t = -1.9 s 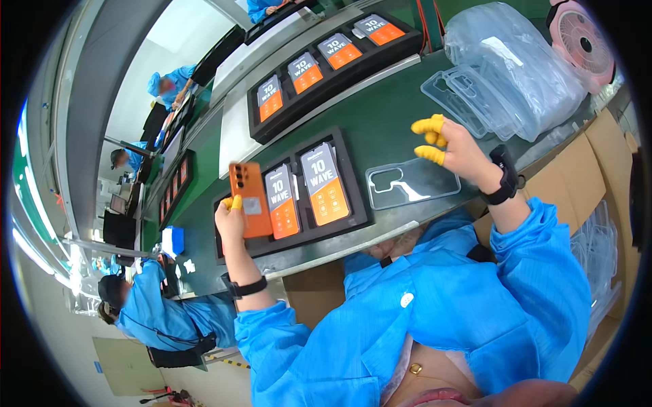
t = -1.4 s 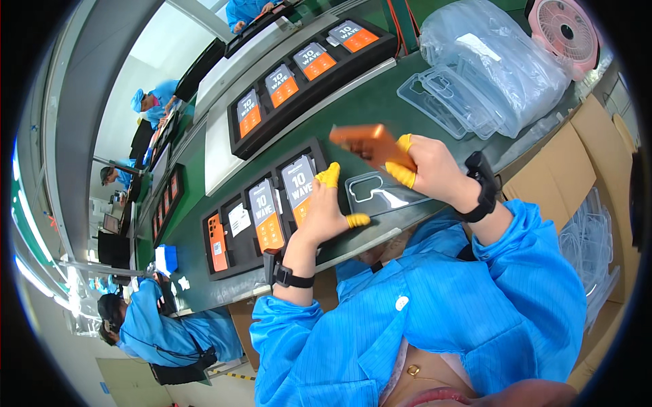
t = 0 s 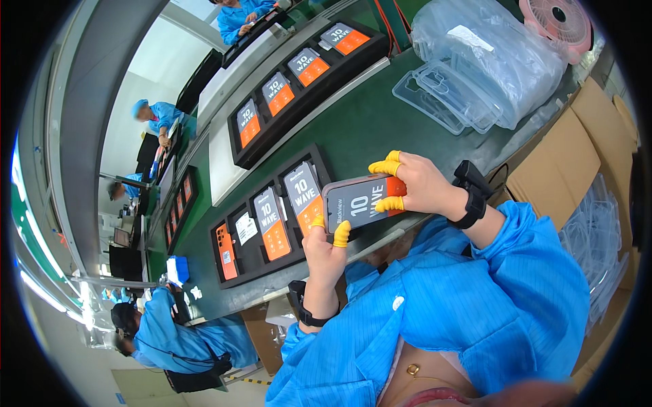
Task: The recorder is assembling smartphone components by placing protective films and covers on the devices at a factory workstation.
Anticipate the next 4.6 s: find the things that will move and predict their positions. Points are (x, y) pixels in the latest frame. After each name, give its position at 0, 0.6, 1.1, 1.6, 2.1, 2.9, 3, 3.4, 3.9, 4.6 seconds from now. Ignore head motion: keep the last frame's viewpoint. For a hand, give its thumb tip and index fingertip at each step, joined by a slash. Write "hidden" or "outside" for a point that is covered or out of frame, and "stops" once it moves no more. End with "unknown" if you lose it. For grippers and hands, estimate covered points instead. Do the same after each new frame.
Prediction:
orange smartphone: (364, 200) (367, 201) (336, 193) (235, 251) (245, 239) stops
orange smartphone: (226, 251) (226, 251) (226, 251) (226, 251) (224, 250) (278, 185) (330, 176) (405, 198) (377, 194) (372, 198)
clear phone case: (364, 200) (367, 201) (336, 193) (235, 251) (245, 239) stops
clear phone case: hidden hidden hidden (419, 93) (409, 77) (397, 186) (397, 186) (396, 179) (373, 195) (366, 201)
left hand: (347, 222)/(336, 225) (286, 257)/(326, 211) (368, 235)/(371, 228) (235, 268)/(243, 268) (228, 262)/(221, 268) (271, 215)/(280, 204) (319, 204)/(326, 196) (379, 226)/(359, 180) (369, 245)/(318, 194) (364, 228)/(346, 217)
right hand: (382, 210)/(375, 168) (381, 210)/(382, 184) (347, 202)/(350, 187) (435, 109)/(431, 92) (426, 91)/(428, 83) (357, 187)/(352, 168) (341, 187)/(339, 168) (426, 202)/(417, 190) (396, 215)/(370, 162) (377, 211)/(370, 157)

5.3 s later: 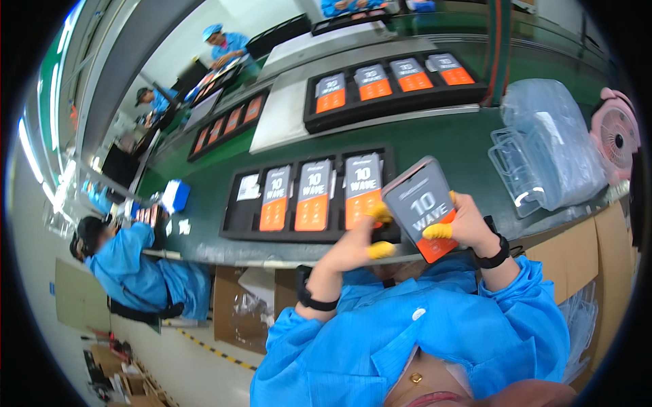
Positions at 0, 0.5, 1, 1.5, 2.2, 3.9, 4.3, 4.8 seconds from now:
orange smartphone: (275, 198) (275, 198) (275, 198) (275, 198) (296, 141) (371, 75) stops
orange smartphone: (425, 209) (360, 187) (281, 179) (248, 202) (246, 157) (331, 86) stops
smartphone in clear case: (314, 194) (314, 194) (314, 194) (314, 194) (351, 125) (411, 68) stops
smartphone in clear case: (363, 189) (363, 189) (363, 189) (363, 189) (418, 105) (449, 63) stops
black foam tray: (306, 195) (306, 195) (306, 195) (306, 195) (332, 133) (390, 78) stops
black foam tray: (229, 124) (229, 124) (229, 124) (229, 124) (229, 124) (233, 117) (226, 128) (262, 183)
orange smartphone: hidden (254, 108) (254, 108) (254, 108) (254, 108) (256, 107) (242, 117) (284, 190)
orange smartphone: hidden (234, 118) (234, 118) (234, 118) (234, 118) (236, 117) (227, 125) (256, 181)
orange smartphone: hidden (216, 128) (216, 128) (216, 128) (216, 128) (220, 123) (213, 131) (239, 168)
orange smartphone: hidden (201, 136) (201, 136) (201, 136) (201, 136) (207, 127) (202, 133) (226, 157)
clear phone case: (275, 198) (275, 198) (275, 198) (275, 198) (296, 141) (373, 78) (373, 78) hidden
clear phone case: (425, 209) (358, 187) (280, 179) (248, 202) (246, 158) (337, 91) (337, 91) hidden
left hand: (394, 253)/(395, 213) (362, 229)/(357, 220) (273, 215)/(276, 202) (228, 211)/(221, 211) (220, 179)/(225, 177) (267, 119)/(256, 120) (235, 133)/(230, 134) (283, 235)/(271, 232)
right hand: (423, 234)/(424, 206) (349, 210)/(356, 185) (326, 223)/(336, 203) (428, 217)/(436, 195) (462, 120)/(467, 98) (383, 198)/(378, 191) (380, 193)/(376, 188) (367, 181)/(364, 177)

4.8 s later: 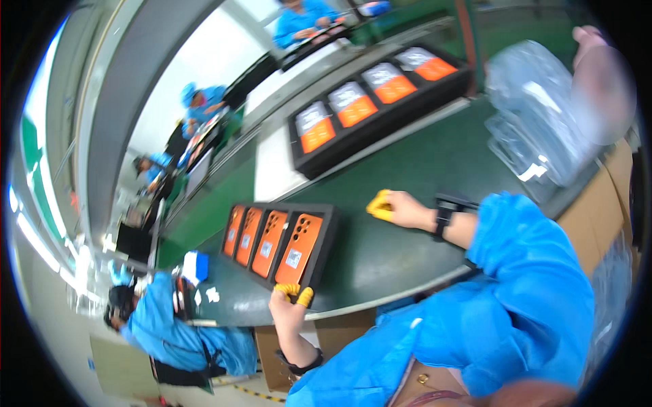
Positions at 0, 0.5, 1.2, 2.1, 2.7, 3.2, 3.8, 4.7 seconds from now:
black foam tray: (275, 244) (353, 249) stops
orange smartphone: (298, 249) (408, 251) (408, 251) (408, 251) (395, 227) (511, 227) (516, 227) (544, 240)
orange smartphone: (269, 243) (357, 253) stops
orange smartphone: (249, 236) (295, 260) stops
orange smartphone: (233, 230) (273, 270) stops
clear phone case: hidden hidden (540, 164) (509, 149) (472, 227) (503, 217) (471, 224) (466, 238)
left hand: (309, 288)/(297, 287) (415, 253)/(410, 249) (456, 295)/(453, 286) (398, 242)/(383, 239) (366, 235)/(347, 239) (419, 237)/(418, 230) (442, 246)/(436, 208) (452, 261)/(434, 250)
right hand: (377, 214)/(373, 211) (449, 243)/(442, 228) (466, 304)/(449, 300) (529, 147)/(526, 136) (474, 209)/(466, 200) (463, 224)/(448, 214) (477, 245)/(479, 189) (463, 258)/(479, 195)

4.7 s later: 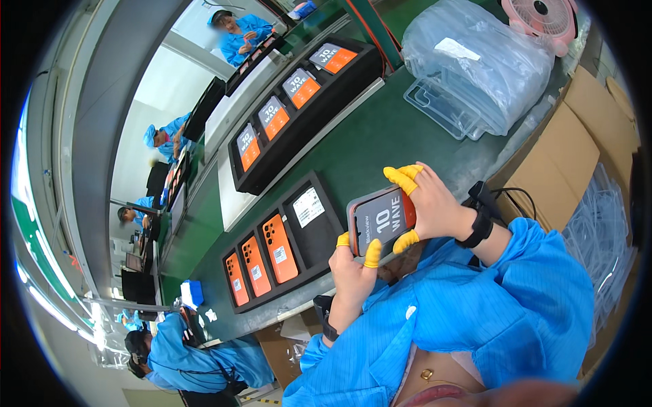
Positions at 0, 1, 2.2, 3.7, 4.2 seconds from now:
orange smartphone: (385, 217) (373, 223) (312, 225) hidden (312, 226)
orange smartphone: (279, 248) (279, 248) (279, 248) (323, 205) (412, 194)
clear phone case: (385, 217) (374, 223) (312, 224) hidden (312, 226)
clear phone case: hidden hidden (431, 107) (412, 191) (403, 181)
left hand: (381, 242)/(363, 234) (342, 264)/(343, 230) (313, 252)/(320, 263) (308, 229)/(311, 213) (387, 236)/(360, 190)
right hand: (396, 236)/(392, 171) (392, 226)/(395, 206) (445, 133)/(449, 108) (385, 206)/(379, 184) (422, 217)/(413, 206)

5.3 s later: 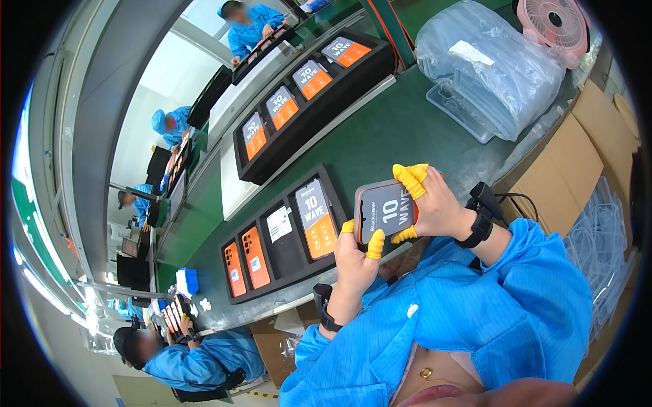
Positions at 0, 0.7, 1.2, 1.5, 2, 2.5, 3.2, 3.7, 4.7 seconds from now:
orange smartphone: (392, 210) (385, 205) (389, 202) (346, 203) (279, 238) stops
orange smartphone: (255, 257) (255, 257) (255, 257) (255, 257) (255, 257) (251, 256) (250, 259) (372, 186) (383, 212)
clear phone case: (392, 210) (385, 205) (389, 202) (346, 203) (279, 238) stops
clear phone case: hidden hidden hidden hidden (424, 143) (413, 187) (408, 203) (433, 188) (385, 211)
left hand: (383, 232)/(366, 222) (365, 221)/(353, 219) (405, 242)/(402, 237) (368, 249)/(376, 250) (269, 256)/(278, 264) (253, 267)/(245, 272) (242, 263)/(246, 264) (370, 220)/(356, 201) (385, 245)/(356, 215)
right hand: (397, 231)/(396, 169) (397, 218)/(408, 184) (393, 224)/(397, 202) (409, 192)/(414, 154) (448, 165)/(444, 157) (429, 199)/(426, 184) (430, 191)/(420, 189) (384, 186)/(387, 177) (396, 228)/(393, 170)

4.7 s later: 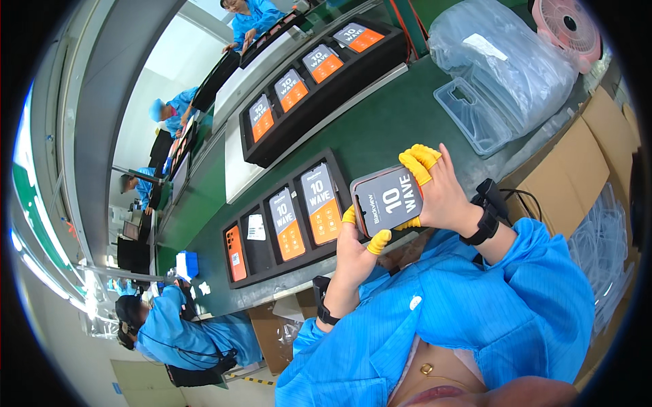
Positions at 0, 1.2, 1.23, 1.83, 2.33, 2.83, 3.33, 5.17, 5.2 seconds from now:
orange smartphone: (392, 198) (347, 239) (343, 250) (246, 251) (258, 236) stops
orange smartphone: (235, 253) (235, 253) (235, 253) (235, 253) (235, 253) (235, 253) (236, 249) (424, 181) (421, 182)
clear phone case: (392, 198) (350, 238) (346, 249) (247, 250) (258, 236) stops
clear phone case: hidden hidden hidden hidden (459, 122) (456, 111) (420, 173) (414, 174) (412, 175)
left hand: (391, 233)/(362, 201) (378, 253)/(378, 237) (374, 252)/(375, 237) (244, 259)/(253, 257) (253, 246)/(242, 250) (277, 236)/(271, 243) (241, 263)/(234, 270) (404, 221)/(373, 174) (403, 220)/(373, 174)
right hand: (402, 217)/(403, 158) (356, 254)/(353, 228) (353, 256)/(351, 231) (378, 144)/(379, 122) (412, 203)/(410, 189) (473, 139)/(465, 125) (455, 185)/(439, 182) (437, 197)/(432, 190) (434, 198)/(429, 191)

